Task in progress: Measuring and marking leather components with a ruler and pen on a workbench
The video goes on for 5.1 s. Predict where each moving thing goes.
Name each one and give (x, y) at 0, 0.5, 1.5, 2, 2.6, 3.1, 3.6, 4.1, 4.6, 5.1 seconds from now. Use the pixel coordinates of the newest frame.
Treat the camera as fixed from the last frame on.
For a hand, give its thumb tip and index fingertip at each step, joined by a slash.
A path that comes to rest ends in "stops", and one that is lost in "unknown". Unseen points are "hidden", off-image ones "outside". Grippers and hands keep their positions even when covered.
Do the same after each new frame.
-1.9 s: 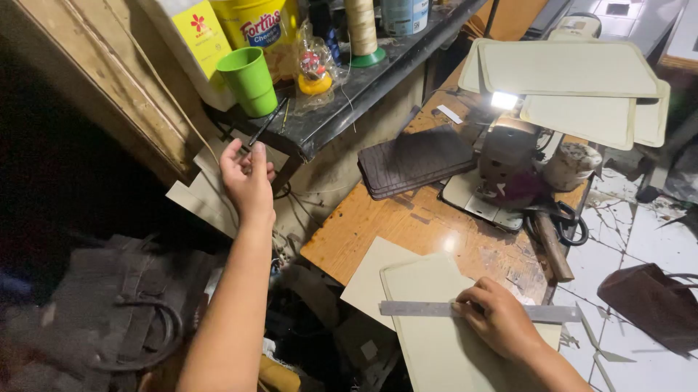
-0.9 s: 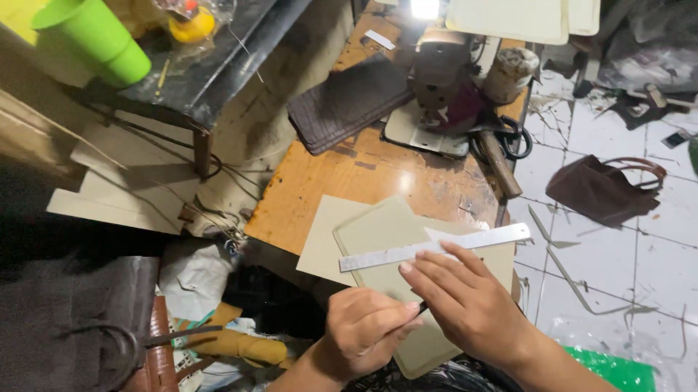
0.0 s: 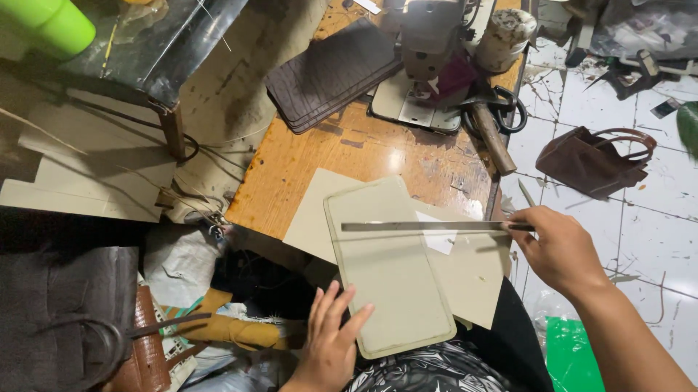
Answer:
black pen: (521, 228) (527, 276) (532, 249) (561, 240) (558, 228) (564, 231) (570, 233) (557, 227) stops
steel ruler: (436, 226) (515, 228) (535, 167) (475, 211) (470, 227) (475, 231) (480, 232) (474, 228) stops
rounded beige leather panel: (388, 267) (386, 269) (392, 286) (409, 286) (412, 282) stops
cardboard sheet with white label: (401, 246) (398, 245) (395, 224) (403, 223) stops
left hand: (347, 328)/(370, 308) (359, 309)/(350, 282) (353, 296)/(345, 269) (373, 298)/(360, 268) (410, 271)/(389, 227) (422, 270)/(389, 219) (427, 276)/(392, 218) (428, 273)/(394, 217) (435, 269)/(397, 215) (435, 267)/(408, 213)
right hand: (512, 230)/(513, 222) (492, 280)/(522, 287) (499, 250)/(513, 252) (529, 239)/(542, 236) (522, 227)/(540, 241) (529, 231)/(543, 242) (531, 234)/(548, 246) (523, 228)/(547, 241) (520, 224)/(541, 236) (520, 225)/(542, 237)

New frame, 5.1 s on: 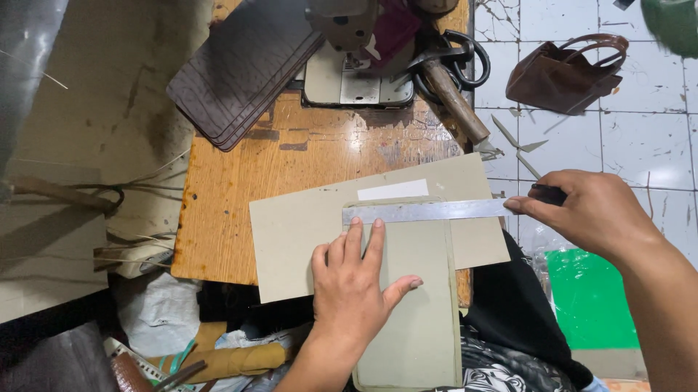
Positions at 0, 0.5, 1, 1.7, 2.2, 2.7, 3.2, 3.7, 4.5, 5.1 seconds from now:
black pen: (548, 194) (548, 194) (550, 194) (519, 194) (450, 202) (443, 201) stops
right hand: (510, 203)/(537, 209) (510, 203)/(534, 210) (514, 200)/(531, 204) (547, 171)/(487, 188) (408, 205)/(409, 188) (405, 204)/(410, 200) stops

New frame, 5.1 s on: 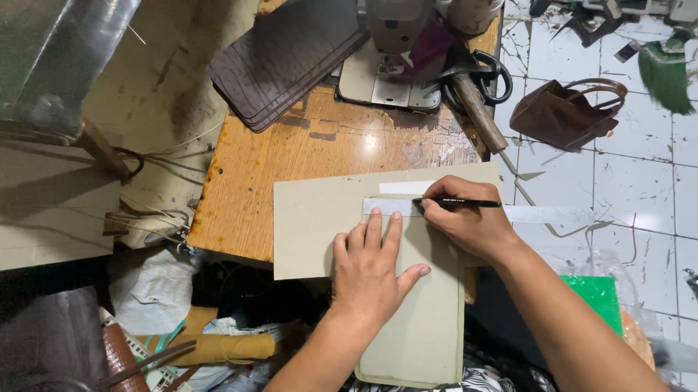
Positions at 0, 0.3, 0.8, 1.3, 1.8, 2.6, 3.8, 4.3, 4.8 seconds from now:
black pen: (457, 203) (457, 203) (458, 202) (457, 203) (457, 204) (529, 213) (569, 253) (584, 224) (527, 215)
steel ruler: (478, 211) (481, 212) (478, 213) (475, 210) (475, 209) (472, 208) (529, 191) (497, 207) (464, 222)
rounded beige leather panel: (411, 290) (412, 291) (411, 295) (411, 294) (411, 294) (413, 296) (387, 271) (438, 309) (427, 314)
left hand: (428, 270)/(397, 216) (426, 272)/(396, 218) (425, 276)/(397, 218) (428, 276)/(404, 208) (426, 274)/(405, 207) (426, 275)/(394, 189) (371, 355)/(356, 307) outside/(431, 381) (402, 391)/(393, 338)
right hand: (425, 201)/(425, 199) (425, 202)/(425, 200) (426, 203)/(426, 199) (425, 202)/(427, 199) (424, 202)/(425, 202) (513, 217)/(532, 213) (545, 250)/(547, 247) (555, 218)/(563, 231) (496, 219)/(532, 231)

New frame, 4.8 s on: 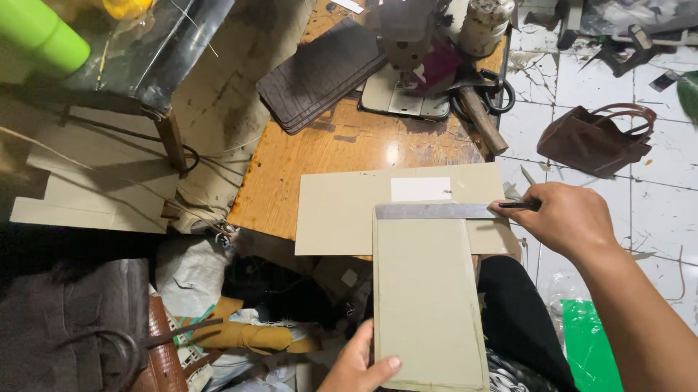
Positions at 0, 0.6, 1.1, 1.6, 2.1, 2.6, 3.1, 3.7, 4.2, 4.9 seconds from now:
black pen: (521, 205) (514, 200) (513, 202) (510, 208) (510, 209) (509, 204) (511, 201) (511, 200) (509, 200) (524, 189)
left hand: (397, 357)/(394, 316) (447, 285)/(411, 228) stops
right hand: (492, 207)/(528, 222) (486, 204)/(526, 222) (488, 204)/(522, 217) (491, 202)/(528, 214) (490, 204)/(520, 211) (490, 203)/(529, 215) (487, 204)/(526, 219) (486, 204)/(520, 213) (487, 203)/(520, 212) (498, 187)/(513, 192)

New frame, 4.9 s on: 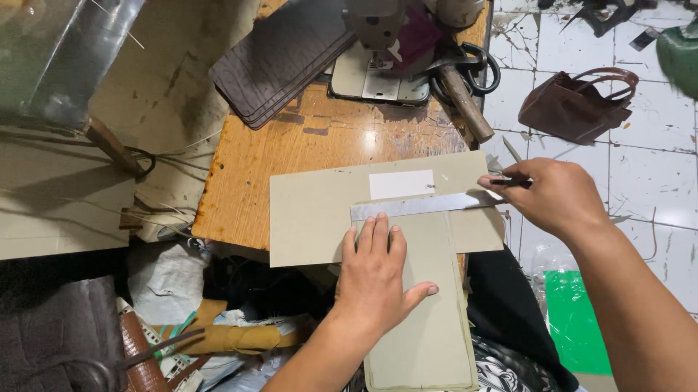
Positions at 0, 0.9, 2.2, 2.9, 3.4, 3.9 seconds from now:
black pen: (511, 182) (520, 186) (497, 188) (444, 189) (441, 191) (439, 192)
right hand: (484, 181)/(500, 184) (483, 173)/(476, 172) (456, 183)/(454, 175) (410, 194)/(411, 198) (409, 197)/(409, 198) (407, 199)/(406, 201)

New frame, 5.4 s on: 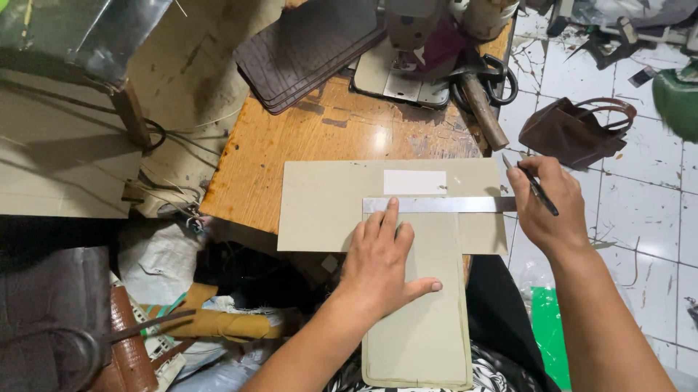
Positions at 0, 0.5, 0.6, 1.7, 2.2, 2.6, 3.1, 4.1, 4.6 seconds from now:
black pen: (537, 189) (542, 198) (539, 201) (454, 203) (454, 202) (454, 205) (472, 192) (543, 213) (516, 224)
steel ruler: (470, 204) (475, 209) (474, 209) (464, 209) (467, 210) (469, 210) (475, 211) (455, 188) (441, 191)
rounded beige leather panel: (414, 291) (417, 291) (416, 290) (411, 288) (413, 287) (412, 287) (417, 291) (408, 283) (293, 174)
left hand: (440, 286)/(404, 233) (442, 287)/(406, 225) (441, 287)/(406, 224) (438, 288)/(404, 226) (438, 288)/(404, 227) (439, 289)/(403, 227) (439, 288)/(404, 226) (380, 306)/(379, 297) (259, 199)/(261, 184)
right hand: (517, 174)/(525, 168) (518, 182)/(526, 183) (498, 183)/(502, 180) (416, 199)/(421, 199) (418, 197)/(422, 198) (418, 200)/(421, 200) (441, 175)/(439, 190) (512, 209)/(535, 210) (492, 229)/(507, 214)

